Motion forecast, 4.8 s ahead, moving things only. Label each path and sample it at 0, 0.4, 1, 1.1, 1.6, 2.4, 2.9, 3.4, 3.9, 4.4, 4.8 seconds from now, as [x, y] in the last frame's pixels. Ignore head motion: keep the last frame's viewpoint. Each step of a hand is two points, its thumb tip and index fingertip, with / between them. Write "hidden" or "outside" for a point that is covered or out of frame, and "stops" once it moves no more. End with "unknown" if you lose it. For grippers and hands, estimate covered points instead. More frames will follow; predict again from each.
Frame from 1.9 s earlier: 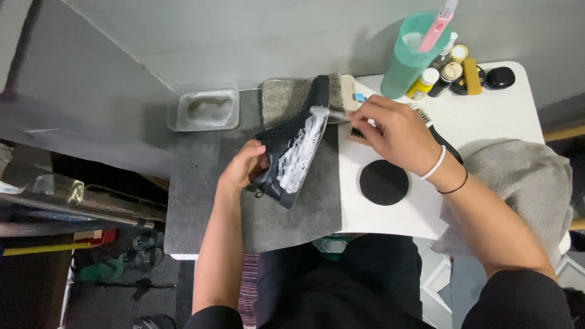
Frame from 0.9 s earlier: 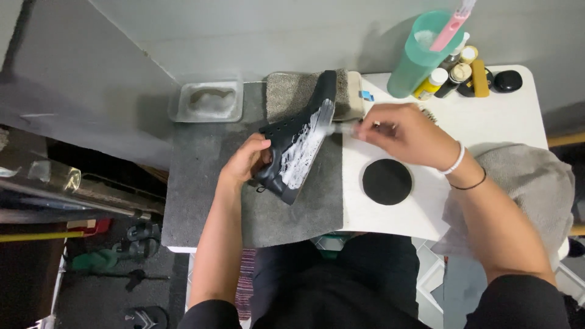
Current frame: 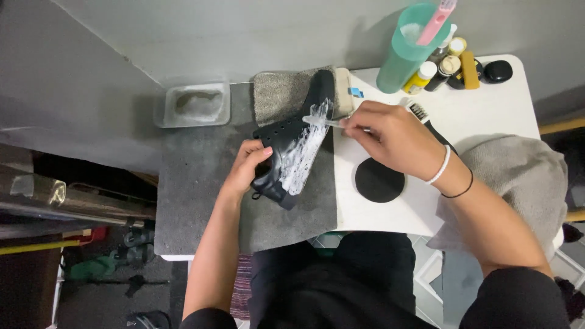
clear white toothbrush: [340, 124] [338, 117] [333, 128] [343, 117] [337, 119] [310, 153] [304, 146] [299, 153] [308, 156] [313, 149] [318, 138]
left hand: [267, 152]/[264, 158] [270, 154]/[268, 158] [279, 149]/[281, 143] [278, 152]/[280, 151] [275, 152]/[279, 162] [267, 146]/[281, 148] [270, 149]/[280, 149] [269, 150]/[279, 150] [272, 147]/[283, 145] [269, 145]/[281, 143] [268, 146]/[278, 144]
right hand: [352, 130]/[350, 136] [354, 129]/[353, 133] [351, 139]/[350, 146] [359, 126]/[355, 134] [353, 131]/[349, 134] [324, 154]/[324, 162] [316, 150]/[317, 157] [312, 152]/[312, 158] [320, 156]/[323, 163] [325, 153]/[330, 159] [332, 141]/[332, 147]

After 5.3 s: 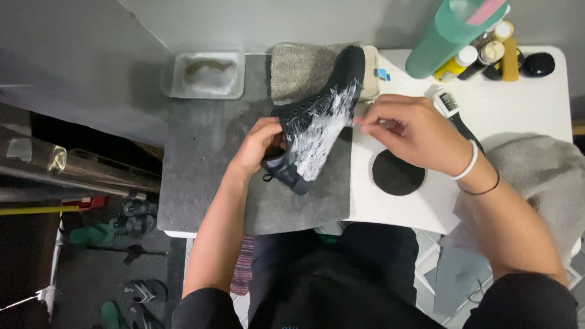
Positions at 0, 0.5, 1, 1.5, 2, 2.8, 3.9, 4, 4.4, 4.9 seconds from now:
black sneaker: [314, 123] [316, 123] [315, 124] [314, 123] [313, 123] [309, 123] [305, 136] [306, 133] [311, 129] [314, 124]
clear white toothbrush: [350, 122] [356, 111] [366, 99] [368, 106] [368, 97] [359, 109] [230, 65] [226, 65] [316, 114] [318, 169]
left hand: [283, 127]/[290, 132] [283, 125]/[287, 122] [283, 124]/[290, 127] [284, 123]/[287, 131] [285, 124]/[288, 128] [282, 122]/[283, 130] [280, 124]/[268, 135] [279, 126]/[267, 136] [293, 120]/[299, 123] [291, 116]/[297, 127]
right hand: [368, 129]/[367, 135] [368, 119]/[371, 124] [379, 109]/[378, 111] [383, 114]/[379, 116] [389, 104]/[383, 109] [376, 115]/[369, 115] [237, 57]/[238, 70] [230, 58]/[236, 72] [332, 128]/[320, 115] [323, 179]/[319, 179]

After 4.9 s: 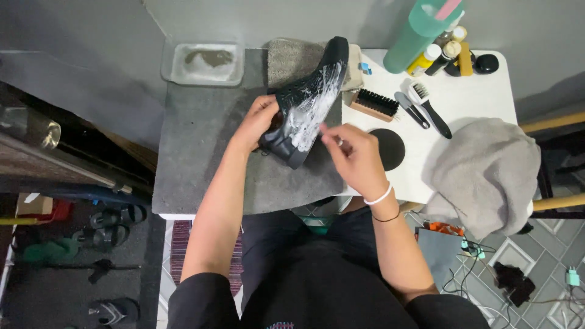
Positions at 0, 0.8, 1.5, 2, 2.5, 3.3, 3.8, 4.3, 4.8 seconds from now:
clear white toothbrush: [319, 128] [322, 116] [319, 105] [313, 114] [313, 123] [324, 131] [321, 126] [319, 125] [331, 121]
left hand: [284, 100]/[290, 110] [283, 99]/[284, 116] [283, 99]/[286, 114] [283, 97]/[282, 116] [281, 99]/[278, 117] [280, 101]/[280, 117] [279, 100]/[277, 118] stops
right hand: [323, 138]/[320, 137] [331, 128]/[324, 127] [327, 118]/[320, 116] [322, 126]/[315, 127] [321, 133]/[315, 133] [332, 139]/[329, 141] [329, 132]/[326, 135] [330, 132]/[325, 133] [336, 130]/[333, 131]

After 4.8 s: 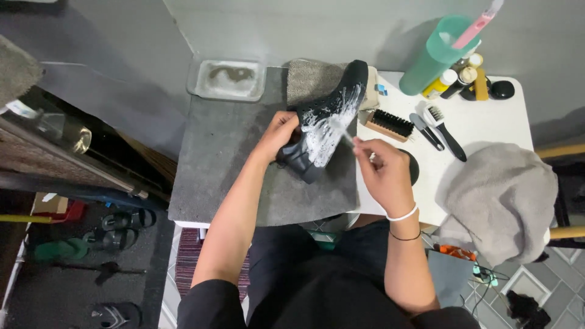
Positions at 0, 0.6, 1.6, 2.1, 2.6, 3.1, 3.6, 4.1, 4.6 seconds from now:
clear white toothbrush: [352, 140] [353, 139] [361, 115] [366, 123] [371, 117] [373, 113] [372, 115] [381, 110] [376, 119]
left hand: [301, 116]/[295, 131] [299, 120]/[298, 127] [299, 121]/[297, 124] [290, 117]/[288, 120] [296, 114]/[293, 121] [297, 114]/[293, 121] [295, 115]/[292, 122] [292, 116]/[290, 121] [303, 119]/[303, 126]
right hand: [356, 149]/[354, 150] [360, 146]/[355, 146] [371, 124]/[368, 124] [376, 132]/[372, 133] [382, 128]/[377, 127] [381, 125]/[376, 122] [380, 126]/[378, 125] [389, 119]/[386, 119] [388, 127]/[385, 129]

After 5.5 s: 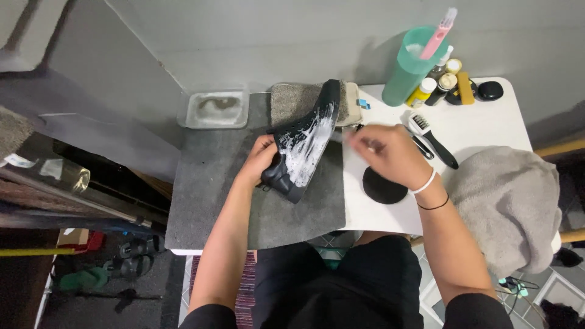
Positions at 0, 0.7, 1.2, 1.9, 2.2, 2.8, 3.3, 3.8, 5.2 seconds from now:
clear white toothbrush: [344, 137] [344, 128] [335, 139] [323, 133] [319, 133] [312, 138] [318, 133] [319, 136] [333, 118]
right hand: [355, 145]/[351, 147] [353, 136]/[351, 136] [344, 145]/[341, 148] [337, 140]/[335, 142] [330, 137]/[329, 142] [323, 140]/[321, 148] [331, 137]/[328, 141] [330, 140]/[328, 146] [348, 124]/[346, 129]

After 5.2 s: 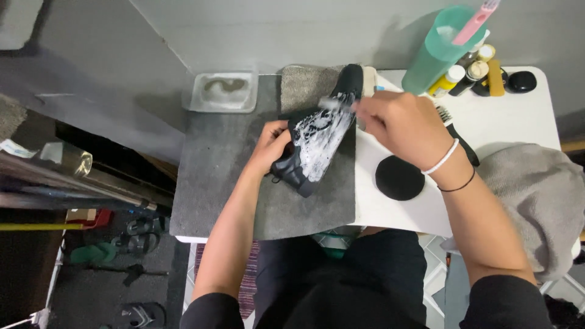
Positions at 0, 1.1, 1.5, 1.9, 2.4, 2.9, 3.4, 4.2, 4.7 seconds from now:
clear white toothbrush: [352, 108] [375, 90] [376, 91] [377, 96] [382, 107] [388, 97] [391, 91] [389, 100] [386, 98]
left hand: [295, 129]/[299, 133] [293, 132]/[281, 141] [296, 128]/[285, 141] [294, 130]/[285, 141] [292, 133]/[284, 141] [295, 128]/[288, 142] [295, 128]/[284, 143] [289, 130]/[279, 140] [293, 126]/[296, 137]
right hand: [369, 116]/[366, 121] [385, 96]/[386, 97] [384, 97]/[388, 98] [384, 103]/[390, 103] [392, 112]/[393, 113] [394, 104]/[398, 103] [398, 98]/[403, 97] [397, 110]/[398, 110] [395, 110]/[396, 104]

